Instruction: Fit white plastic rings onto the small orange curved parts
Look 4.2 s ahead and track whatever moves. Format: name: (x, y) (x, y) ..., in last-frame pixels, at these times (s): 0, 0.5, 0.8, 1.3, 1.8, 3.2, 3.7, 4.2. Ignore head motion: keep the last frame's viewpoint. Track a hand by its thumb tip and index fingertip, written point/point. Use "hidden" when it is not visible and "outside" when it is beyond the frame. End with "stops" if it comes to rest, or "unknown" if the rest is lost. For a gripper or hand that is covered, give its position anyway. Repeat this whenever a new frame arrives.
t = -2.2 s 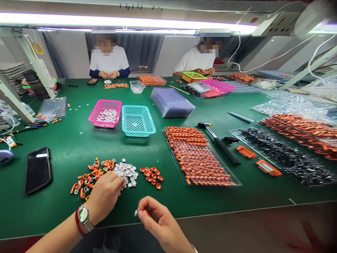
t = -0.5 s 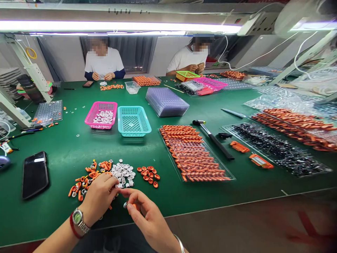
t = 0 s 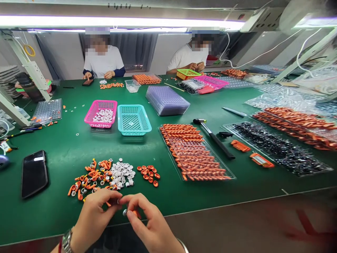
small orange curved part: (133, 213) (130, 224) (130, 224) (130, 225) (126, 229) (141, 204) (156, 201) (145, 206)
small white plastic ring: (119, 202) (118, 223) (118, 223) (118, 224) (117, 231) (135, 203) (150, 200) (139, 205)
orange oval cap: hidden hidden hidden hidden hidden hidden (142, 166) (128, 205)
left hand: (118, 202)/(123, 199) (121, 228)/(120, 223) (120, 226)/(121, 224) (120, 227)/(121, 224) (118, 234)/(112, 227) (119, 185)/(121, 186) (144, 164)/(141, 166) (136, 205)/(142, 207)
right hand: (129, 212)/(129, 217) (124, 222)/(125, 230) (124, 224)/(125, 231) (124, 225)/(125, 232) (120, 232)/(120, 237) (139, 200)/(139, 207) (154, 197)/(152, 203) (143, 204)/(142, 209)

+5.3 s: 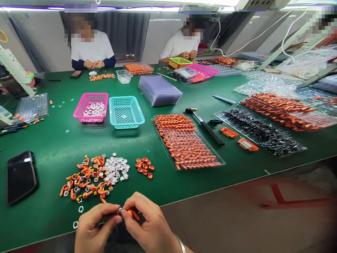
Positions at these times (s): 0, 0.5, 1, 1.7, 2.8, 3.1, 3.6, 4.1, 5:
small orange curved part: (130, 213) (129, 214) (131, 214) (126, 211) (120, 223) stops
orange oval cap: (115, 212) hidden hidden (116, 214) (118, 238) hidden hidden hidden hidden
left hand: (119, 216)/(121, 211) (116, 223)/(122, 221) (120, 226)/(123, 217) (117, 216)/(113, 208) (120, 227)/(120, 217) (121, 229)/(121, 216) (120, 227)/(120, 216) (110, 226)/(119, 222) (114, 226)/(111, 222)
right hand: (124, 210)/(125, 219) (118, 217)/(124, 218) (120, 220)/(126, 217) (122, 213)/(122, 213) (122, 222)/(115, 224) (124, 220)/(113, 226) (126, 226)/(123, 215) (125, 224)/(120, 217) (125, 226)/(120, 216)

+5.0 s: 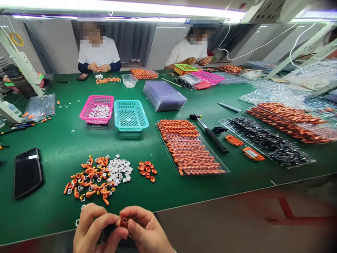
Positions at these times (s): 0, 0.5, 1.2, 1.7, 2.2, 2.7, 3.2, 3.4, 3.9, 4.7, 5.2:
orange oval cap: hidden (125, 240) (127, 234) (128, 230) (126, 238) (129, 236) (130, 237) (131, 237) (131, 239) (130, 235) (112, 223)
left hand: (116, 224)/(114, 220) (125, 229)/(115, 219) (127, 224)/(123, 222) (123, 223)/(120, 221) (122, 226)/(121, 226) (124, 225)/(122, 228) (123, 226)/(123, 229) (123, 226)/(123, 229) (124, 224)/(120, 223) (121, 230)/(127, 226) (117, 221)/(123, 216)
right hand: (128, 225)/(123, 215) (130, 229)/(126, 225) (131, 220)/(130, 218) (126, 223)/(125, 224) (124, 224)/(126, 222) (126, 221)/(128, 222) (126, 222)/(126, 224) (126, 222)/(127, 224) (127, 225)/(126, 227) (127, 228)/(123, 228) (128, 223)/(122, 219)

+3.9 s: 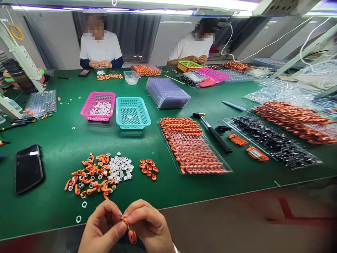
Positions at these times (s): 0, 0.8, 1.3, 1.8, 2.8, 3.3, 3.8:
small orange curved part: (125, 221) (123, 225) (121, 216) (119, 216) (123, 217) stops
orange oval cap: (132, 237) (131, 233) (113, 221) (111, 221) hidden hidden hidden
left hand: (125, 222)/(121, 221) (122, 228)/(128, 223) (118, 219)/(124, 214) (117, 219)/(124, 215) (122, 219)/(122, 228) unknown
right hand: (128, 223)/(127, 225) (129, 225)/(124, 226) (129, 221)/(123, 217) (130, 220)/(122, 218) (130, 222)/(126, 219) (130, 225)/(125, 222) (130, 224)/(124, 221)

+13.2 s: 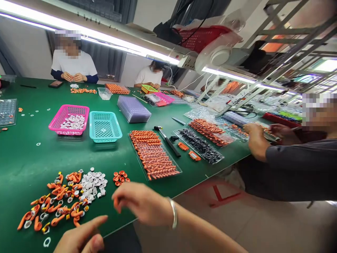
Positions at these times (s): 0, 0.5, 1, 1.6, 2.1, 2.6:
small orange curved part: (121, 204) (147, 137) hidden hidden hidden hidden
right hand: (124, 195)/(117, 197) (143, 144)/(143, 139) (129, 155)/(125, 155) (97, 195)/(90, 197) (80, 206)/(78, 207) (88, 212)/(80, 207)

